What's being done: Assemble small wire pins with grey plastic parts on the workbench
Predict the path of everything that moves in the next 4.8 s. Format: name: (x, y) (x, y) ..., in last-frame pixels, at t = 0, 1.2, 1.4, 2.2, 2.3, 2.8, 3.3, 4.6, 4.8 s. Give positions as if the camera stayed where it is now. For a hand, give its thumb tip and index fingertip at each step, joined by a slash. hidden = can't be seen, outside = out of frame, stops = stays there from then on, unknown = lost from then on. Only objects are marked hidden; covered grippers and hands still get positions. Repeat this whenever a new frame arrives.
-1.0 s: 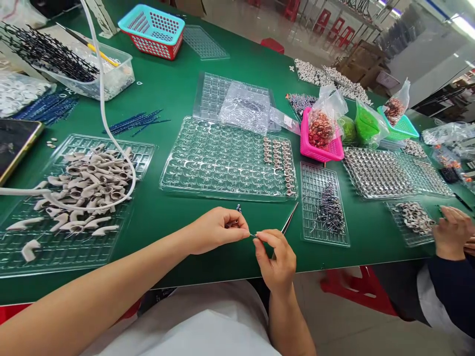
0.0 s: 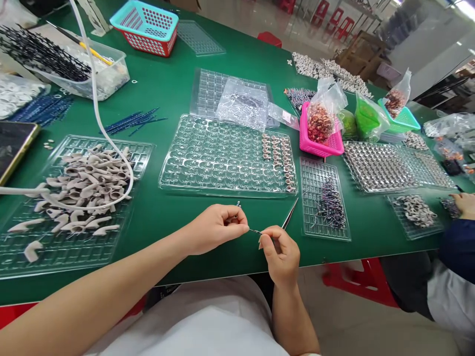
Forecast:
thin blue wire pin: (255, 231) (265, 230) (265, 228) (262, 228) (262, 228) (257, 231) hidden hidden hidden
grey curved plastic shell: hidden hidden hidden (247, 223) (247, 223) (252, 228) hidden (254, 232) (256, 229)
left hand: (248, 228)/(241, 234) (250, 225)/(242, 231) (248, 220)/(255, 218) (250, 225)/(255, 220) (249, 226)/(255, 220) (243, 231)/(260, 219) (237, 237)/(267, 222) (250, 233)/(264, 216) (252, 231)/(258, 228)
right hand: (264, 237)/(261, 240) (276, 235)/(271, 236) (275, 234)/(272, 234) (270, 235)/(267, 235) (269, 235)/(266, 235) (262, 235)/(259, 237) (258, 236)/(255, 239) (262, 236)/(258, 235) (265, 236)/(261, 233)

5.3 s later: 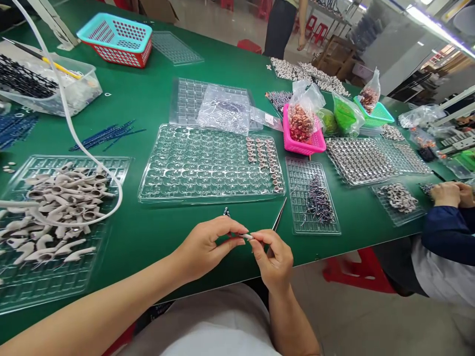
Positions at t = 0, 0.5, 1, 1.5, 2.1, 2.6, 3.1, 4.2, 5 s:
thin blue wire pin: hidden hidden hidden hidden (229, 220) (229, 220) (229, 220) (238, 223) (244, 235)
small rose-gold cap: hidden hidden hidden hidden hidden hidden (254, 152) (215, 199) (228, 226)
left hand: (240, 237)/(248, 235) (240, 238)/(248, 236) (243, 243)/(250, 231) (240, 238)/(240, 240) outside/(11, 237) (246, 174)/(246, 173) (262, 157)/(255, 161) (225, 201)/(228, 201) (243, 228)/(239, 238)
right hand: (254, 242)/(250, 239) (253, 244)/(251, 239) (256, 241)/(253, 242) (256, 240)/(254, 245) (251, 244)/(248, 238) (251, 244)/(246, 248) (250, 246)/(245, 246) (244, 225)/(237, 221) (251, 241)/(248, 239)

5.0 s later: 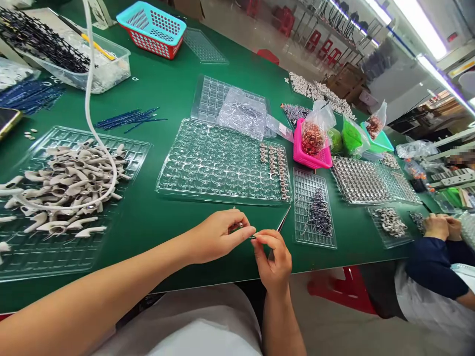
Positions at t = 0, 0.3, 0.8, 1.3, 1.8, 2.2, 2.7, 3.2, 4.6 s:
thin blue wire pin: (252, 236) (254, 237) (254, 236) (255, 236) (258, 233) (259, 239) (260, 239) (265, 234) (264, 233)
left hand: (254, 229)/(247, 239) (256, 233)/(245, 244) (256, 232)/(246, 242) (253, 230)/(247, 239) (247, 226)/(244, 236) (257, 235)/(248, 244) (254, 234)/(244, 240) (250, 225)/(246, 234) (256, 228)/(250, 227)
right hand: (257, 243)/(255, 240) (256, 244)/(258, 239) (257, 243)/(258, 238) (258, 243)/(257, 243) (266, 242)/(264, 242) (263, 244)/(263, 241) (268, 244)/(267, 242) (274, 241)/(272, 239) (267, 243)/(267, 241)

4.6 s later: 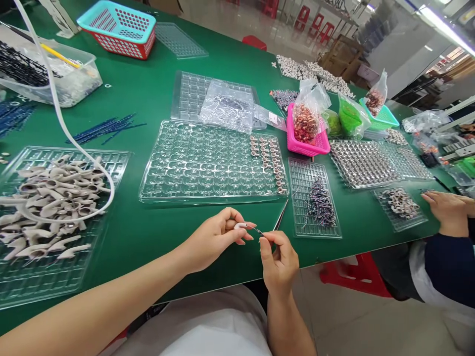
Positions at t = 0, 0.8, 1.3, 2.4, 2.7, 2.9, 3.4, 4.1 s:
grey curved plastic shell: (240, 226) (241, 226) (247, 231) (246, 231) (247, 232) (248, 234) (250, 237) (249, 239)
left hand: (248, 228)/(242, 226) (248, 229)/(243, 226) (245, 232)/(247, 229) (243, 232)/(246, 230) (244, 233)/(248, 232) (244, 234)/(249, 235) (246, 238)/(250, 236) (249, 241)/(252, 242)
right hand: (264, 241)/(262, 239) (262, 240)/(260, 240) (259, 240)/(257, 239) (257, 239)/(254, 239) (256, 239)/(252, 238) (255, 240)/(252, 234) (256, 242)/(254, 237) (254, 245)/(254, 241)

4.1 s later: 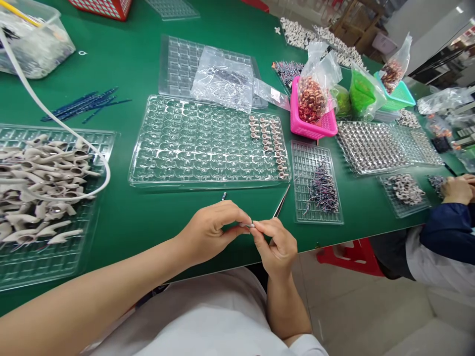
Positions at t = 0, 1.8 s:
left hand: (248, 227)/(251, 228) (104, 193)/(106, 185)

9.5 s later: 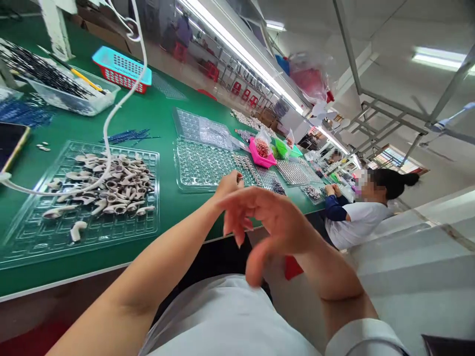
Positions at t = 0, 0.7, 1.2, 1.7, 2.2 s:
thin blue wire pin: hidden hidden (239, 186) (231, 192) (248, 191)
small rose-gold cap: hidden (238, 179) (227, 169) (230, 173) (239, 189)
left hand: (245, 179)/(243, 177) (242, 181)/(239, 182) (232, 170)/(229, 172) (234, 172)/(234, 175) (248, 187)/(246, 196)

